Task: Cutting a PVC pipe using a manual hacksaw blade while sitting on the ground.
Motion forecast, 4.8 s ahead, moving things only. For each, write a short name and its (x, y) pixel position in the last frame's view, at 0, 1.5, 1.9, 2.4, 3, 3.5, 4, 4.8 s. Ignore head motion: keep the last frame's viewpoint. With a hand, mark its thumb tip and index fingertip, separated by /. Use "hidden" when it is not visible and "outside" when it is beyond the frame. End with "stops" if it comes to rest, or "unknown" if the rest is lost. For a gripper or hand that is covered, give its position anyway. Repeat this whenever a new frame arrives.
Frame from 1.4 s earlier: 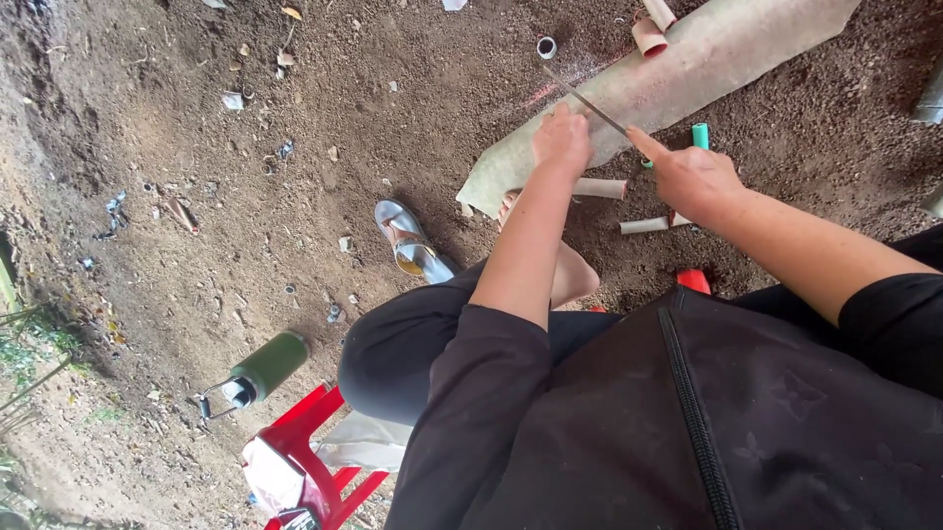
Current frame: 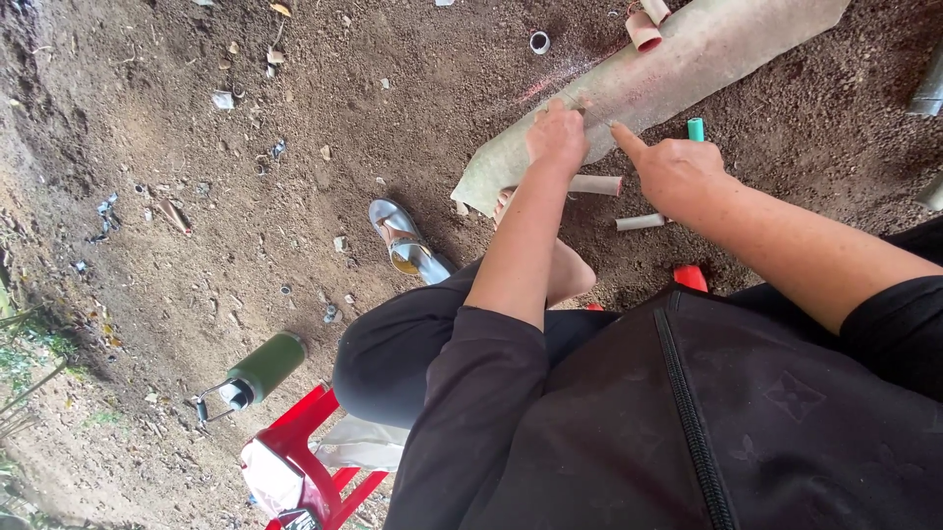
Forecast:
hacksaw blade: (592, 109) (552, 86) (566, 89) (630, 103) (594, 112) (611, 106) (590, 116) (600, 115)
beige PVC pipe: (533, 153) (538, 149) (534, 160) (530, 167) (527, 168) (527, 172) (529, 174) (537, 176)
right hand: (657, 168)/(623, 125) (630, 142)/(584, 96) (632, 142)/(595, 96) (709, 203)/(680, 134) (680, 189)/(643, 133) (684, 188)/(648, 136) (674, 191)/(636, 144) (670, 189)/(637, 137)

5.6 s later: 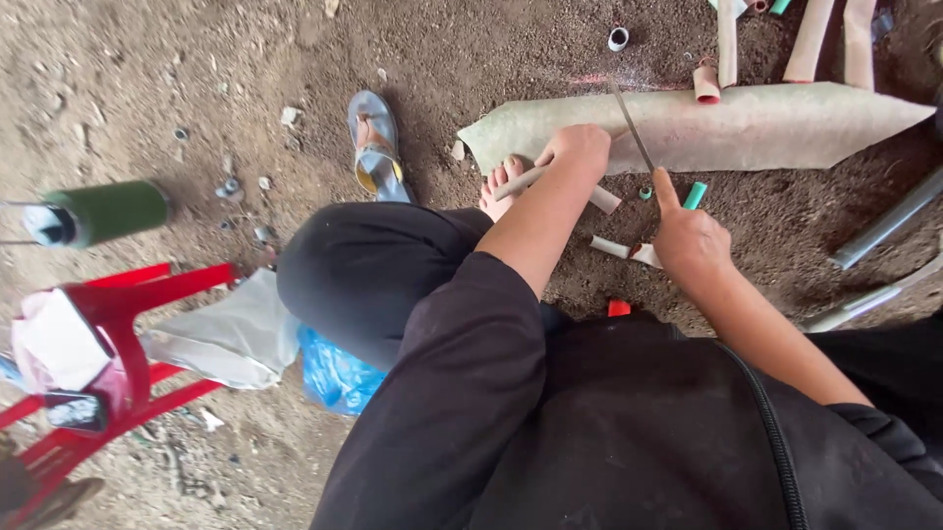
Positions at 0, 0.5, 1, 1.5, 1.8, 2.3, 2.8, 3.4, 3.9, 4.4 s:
hacksaw blade: (635, 131) (631, 101) (634, 118) (630, 122) (629, 122) (631, 133) (641, 151) (636, 133) (631, 134) (630, 127)
right hand: (672, 229)/(661, 171) (663, 197)/(658, 142) (668, 205)/(659, 152) (667, 209)/(654, 154) (667, 213)/(654, 155) (671, 237)/(659, 173) (685, 260)/(669, 204) (673, 230)/(663, 178) (668, 231)/(656, 173) (670, 211)/(650, 157)

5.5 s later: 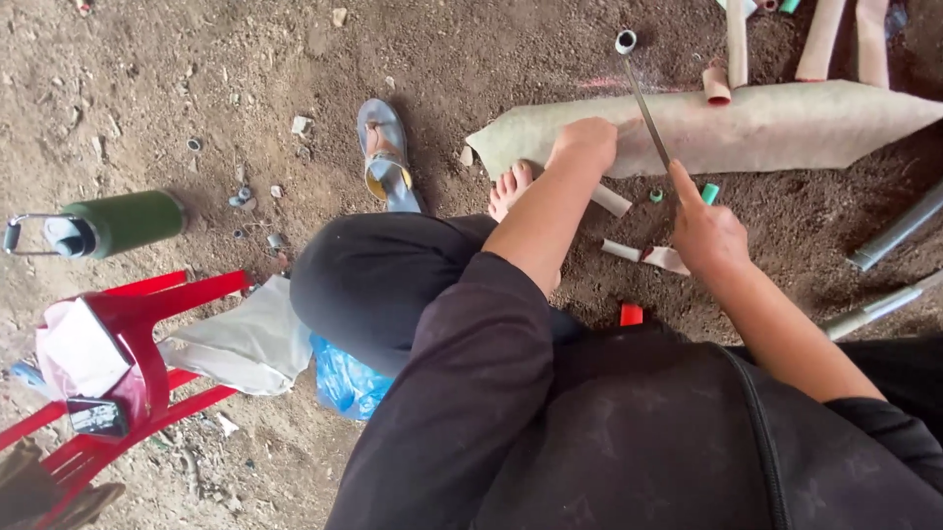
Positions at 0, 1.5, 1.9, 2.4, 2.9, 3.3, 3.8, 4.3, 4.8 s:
hacksaw blade: (647, 116) (670, 123) (661, 135) (647, 135) (650, 140) (652, 143) (648, 145) (650, 142) (641, 137)
beige PVC pipe: (575, 158) (552, 176) (549, 160) (541, 169) (544, 164) (546, 161) (545, 170) (544, 169) (540, 164)
left hand: (598, 141)/(598, 150) (596, 142)/(602, 153) (592, 145)/(587, 124) (584, 145)/(587, 144) (586, 140)/(589, 140) (593, 140)/(591, 132) (590, 150)/(590, 147) (589, 144)/(589, 148) (599, 125)/(593, 135)
right hand: (679, 212)/(669, 160) (696, 228)/(700, 173) (690, 222)/(689, 171) (681, 226)/(674, 176) (688, 228)/(677, 174) (685, 233)/(676, 174) (682, 237)/(675, 178) (686, 240)/(680, 184) (676, 232)/(667, 173)

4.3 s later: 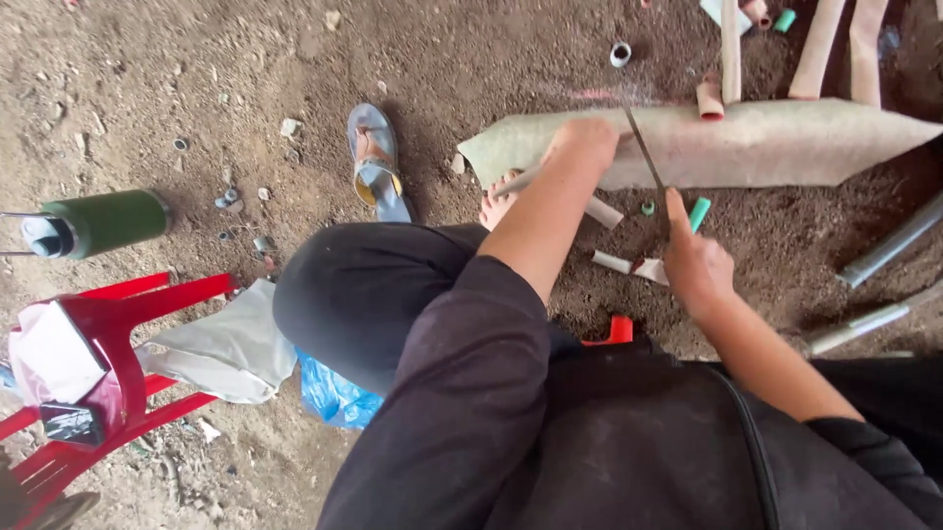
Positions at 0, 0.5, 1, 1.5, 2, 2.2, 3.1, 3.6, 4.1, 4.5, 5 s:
hacksaw blade: (645, 149) (636, 144) (637, 150) (644, 142) (639, 146) (638, 145) (650, 123) (635, 139) (630, 133) (625, 115) (637, 138)
left hand: (584, 148)/(584, 152) (594, 129)/(588, 138) (605, 145)/(594, 133) (598, 146)/(593, 143) (594, 144)/(590, 141) (593, 152)/(592, 141) (593, 141)/(590, 138) (601, 136)/(592, 133) (597, 141)/(592, 140) stops
right hand: (679, 249)/(674, 192) (669, 241)/(661, 181) (668, 228)/(662, 180) (667, 232)/(667, 184) (666, 230)/(659, 180) (671, 235)/(659, 180) (665, 220)/(663, 166) (662, 224)/(657, 173) (661, 226)/(651, 174) (646, 207)/(646, 155) (660, 217)/(657, 170)

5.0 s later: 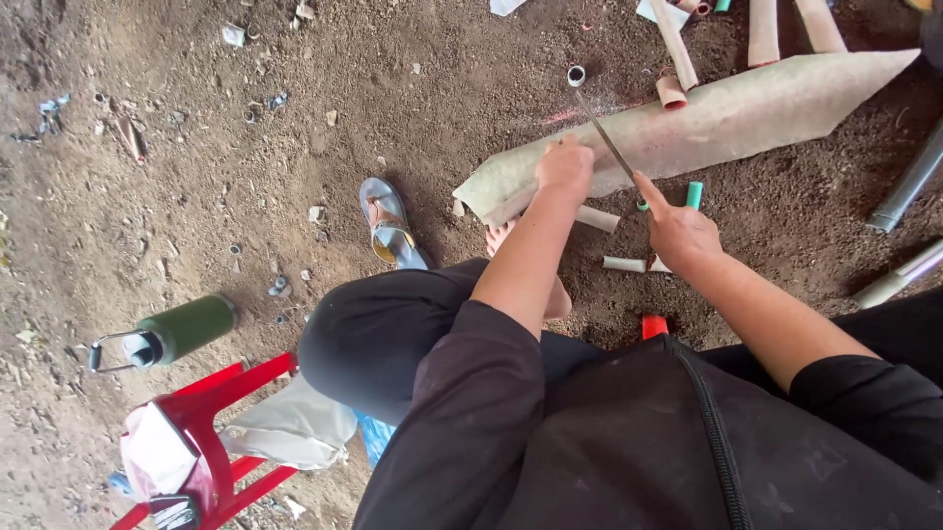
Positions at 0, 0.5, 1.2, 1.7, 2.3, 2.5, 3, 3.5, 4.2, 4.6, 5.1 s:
right hand: (654, 218)/(640, 175) (660, 226)/(639, 180) (668, 222)/(652, 173) (655, 220)/(655, 187) (659, 225)/(663, 225) (664, 224)/(665, 222) (662, 226)/(662, 223) (649, 210)/(662, 214) (662, 231)/(666, 225) (652, 226)/(660, 221) (652, 219)/(662, 211)

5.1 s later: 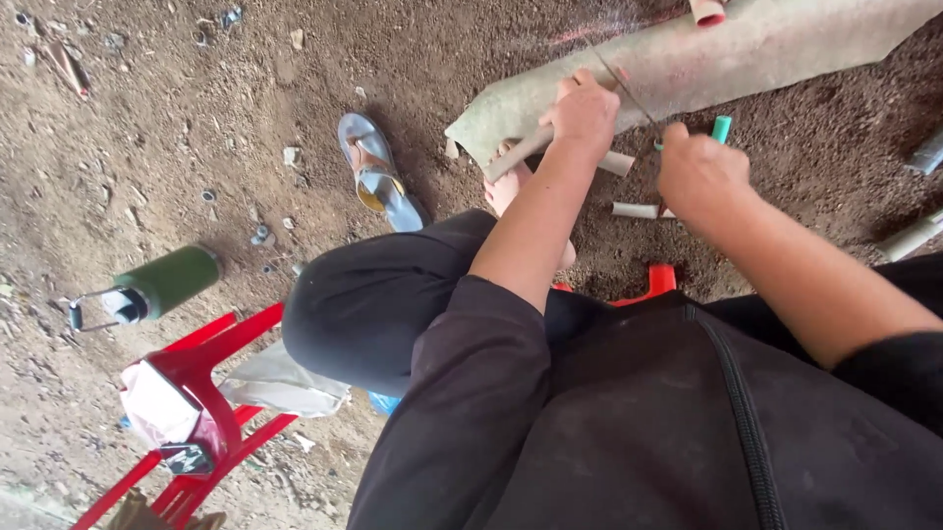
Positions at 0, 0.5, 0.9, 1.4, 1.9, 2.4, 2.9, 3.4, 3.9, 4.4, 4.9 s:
hacksaw blade: (626, 90) (621, 66) (611, 73) (635, 82) (633, 94) (630, 91) (621, 83) (613, 72) (619, 89) (624, 51) (620, 89)
right hand: (673, 164)/(684, 154) (656, 134)/(661, 123) (655, 141)/(656, 136) (673, 149)/(678, 142) (674, 159)/(682, 168) (673, 155)/(673, 152) (650, 143)/(655, 136) (645, 122)/(651, 121) (658, 161)/(659, 151) (654, 134)/(675, 136) (677, 169)/(683, 167)

